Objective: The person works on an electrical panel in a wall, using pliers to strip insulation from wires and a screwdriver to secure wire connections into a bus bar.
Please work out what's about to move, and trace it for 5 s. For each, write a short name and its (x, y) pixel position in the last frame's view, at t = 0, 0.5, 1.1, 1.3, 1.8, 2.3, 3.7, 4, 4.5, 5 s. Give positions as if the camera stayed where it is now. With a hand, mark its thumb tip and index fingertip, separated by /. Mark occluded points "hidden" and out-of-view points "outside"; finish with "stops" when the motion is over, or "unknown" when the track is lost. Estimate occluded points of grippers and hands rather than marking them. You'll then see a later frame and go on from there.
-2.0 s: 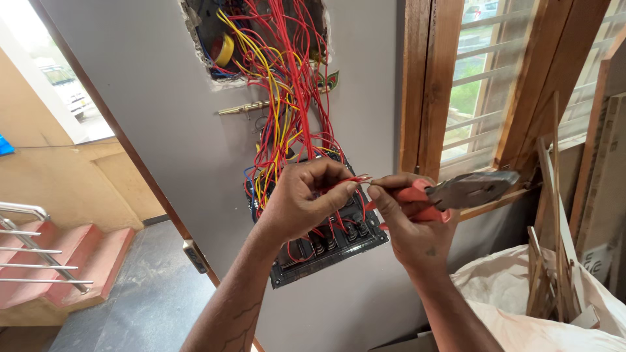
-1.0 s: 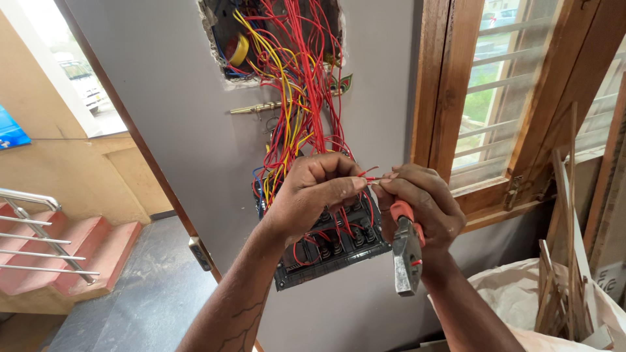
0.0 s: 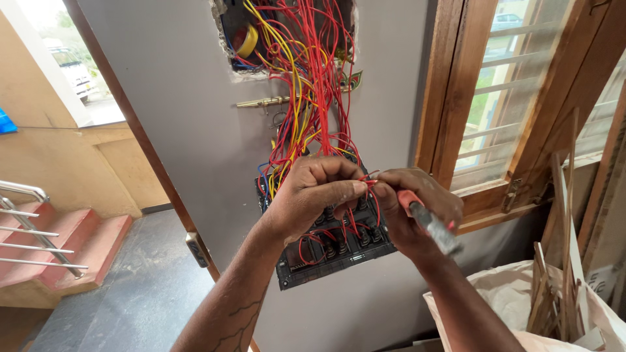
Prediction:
red-handled pliers: (420, 212) (429, 210) (407, 223) (411, 216) (396, 235) (390, 249) (398, 259) (401, 241) (431, 224) (416, 262)
bunch of red wires: (326, 141) (323, 141) (314, 145) (317, 145) (309, 146) (314, 151) (319, 165) (323, 161) (318, 162) (317, 164)
left hand: (360, 186)/(361, 190) (364, 180)/(365, 183) (355, 195)/(363, 189) (357, 197)/(364, 193) (361, 199)/(369, 190) (365, 216)/(368, 211) (360, 233)/(360, 224) (362, 231)/(359, 224) (356, 228)/(356, 221) (352, 219)/(352, 220)
right hand: (375, 183)/(383, 176) (381, 191)/(385, 194) (374, 202)/(384, 187) (378, 198)/(387, 186) (373, 229)/(391, 205) (375, 234)/(387, 209) (376, 236)/(388, 219) (373, 230)/(386, 232) (429, 237)/(417, 227) (436, 289)/(424, 240)

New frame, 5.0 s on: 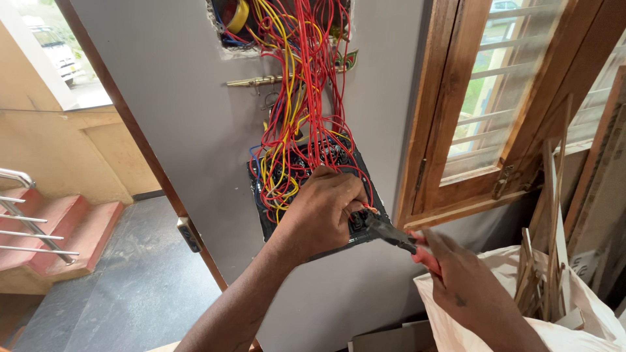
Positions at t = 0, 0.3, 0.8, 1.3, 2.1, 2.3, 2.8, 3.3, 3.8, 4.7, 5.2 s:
red-handled pliers: (415, 248) (425, 227) (414, 261) (412, 271) (416, 239) (418, 242) (424, 237) (404, 274) (398, 289) (404, 259) (396, 294)
left hand: (352, 204)/(352, 205) (350, 207)/(354, 206) (354, 208)/(361, 207) (338, 213)/(351, 213) (338, 214)/(345, 208) (333, 214)/(342, 209) (336, 215)/(347, 208) (354, 217)/(352, 216) (343, 211)/(342, 212) (336, 213)/(344, 211) (342, 217)/(352, 221)
right hand: (434, 274)/(423, 226) (444, 259)/(449, 201) (414, 273)/(406, 280) (432, 311)/(413, 294) (444, 275)/(446, 213) (440, 271)/(438, 230) (446, 269)/(454, 220) (406, 279)/(394, 299) (415, 325)/(391, 316) (410, 279)/(410, 262) (404, 301)/(387, 324)

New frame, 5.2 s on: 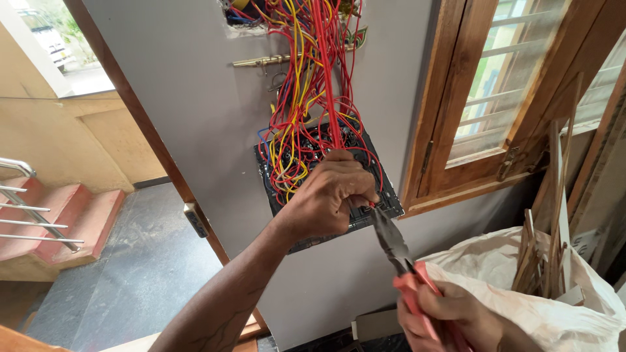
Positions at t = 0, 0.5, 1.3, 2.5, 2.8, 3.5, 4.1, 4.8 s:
red-handled pliers: (408, 274) (404, 279) (413, 240) (415, 277) (431, 246) (424, 194) (417, 195) (414, 234)
bunch of red wires: (335, 130) (314, 130) (318, 133) (332, 128) (320, 132) (312, 125) (311, 126) (325, 128)
left hand: (354, 198)/(364, 201) (335, 196)/(345, 196) (340, 196)/(351, 194) (364, 197)/(365, 201) (348, 194)/(357, 192) (340, 183)/(350, 172) (344, 179)/(351, 171) (347, 188)/(362, 184)
right hand: (416, 280)/(399, 303) (415, 293)/(401, 297) (417, 258)/(428, 255) (427, 294)/(442, 334) (444, 286)/(419, 271) (457, 226)/(462, 170) (437, 218)/(443, 191) (433, 255)/(422, 270)

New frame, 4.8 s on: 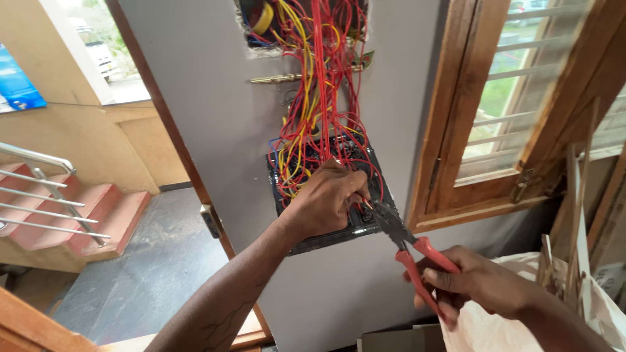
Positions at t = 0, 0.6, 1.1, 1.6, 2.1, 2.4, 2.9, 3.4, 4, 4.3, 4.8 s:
red-handled pliers: (411, 249) (416, 223) (406, 252) (418, 242) (414, 240) (417, 236) (412, 269) (417, 256) (412, 251) (405, 298) (415, 235)
left hand: (345, 200)/(358, 197) (344, 198)/(355, 193) (344, 201)/(364, 198) (344, 202)/(360, 198) (343, 202)/(357, 196) (346, 202)/(357, 196) (363, 209)/(367, 205) (345, 205)/(356, 202) (346, 207)/(359, 202) (339, 206)/(355, 202) (347, 203)/(359, 199)
right hand: (428, 272)/(418, 286) (440, 254)/(453, 207) (412, 264)/(412, 297) (424, 268)/(426, 266) (429, 260)/(432, 238) (431, 261)/(437, 226) (421, 280)/(428, 314) (421, 284)/(424, 270) (422, 269)/(428, 284) (415, 314)/(415, 333) (429, 261)/(435, 223)

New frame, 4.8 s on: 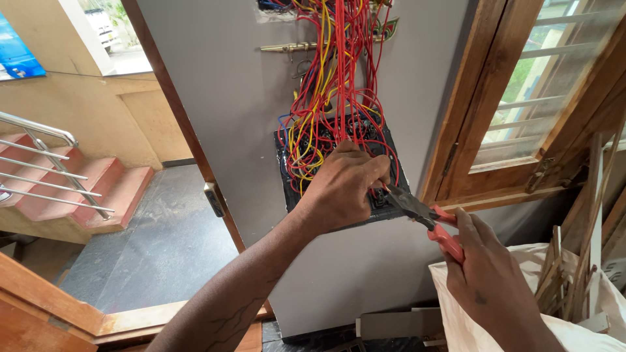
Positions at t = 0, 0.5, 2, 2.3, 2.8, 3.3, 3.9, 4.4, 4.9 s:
red-handled pliers: (434, 223) (423, 258) (432, 238) (425, 254) (435, 225) (434, 237) (440, 243) (438, 221) (428, 247)
left hand: (365, 187)/(379, 183) (384, 194)/(385, 187) (367, 189)/(381, 182) (374, 191)/(384, 186) (365, 187)/(379, 182) (368, 187)/(383, 183) (363, 187)/(377, 181) (364, 185)/(379, 178) (377, 188)/(385, 182)
right hand: (449, 251)/(457, 211) (432, 279)/(425, 303) (440, 253)/(441, 270) (438, 271)/(426, 294) (449, 257)/(459, 211) (431, 252)/(433, 256) (441, 266)/(432, 258) (450, 253)/(472, 207) (434, 261)/(426, 284)

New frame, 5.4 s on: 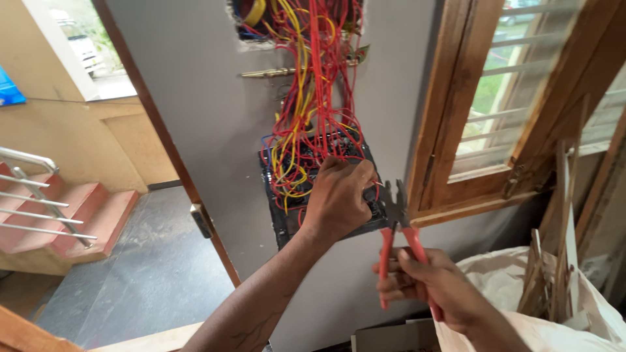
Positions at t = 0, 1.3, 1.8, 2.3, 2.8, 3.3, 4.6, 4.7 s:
red-handled pliers: (399, 230) (385, 220) stops
right hand: (405, 252)/(382, 261) (380, 233)/(361, 246) (374, 230)/(361, 255) (373, 230)/(362, 247) (369, 235)/(355, 245) (371, 232)/(359, 243) stops

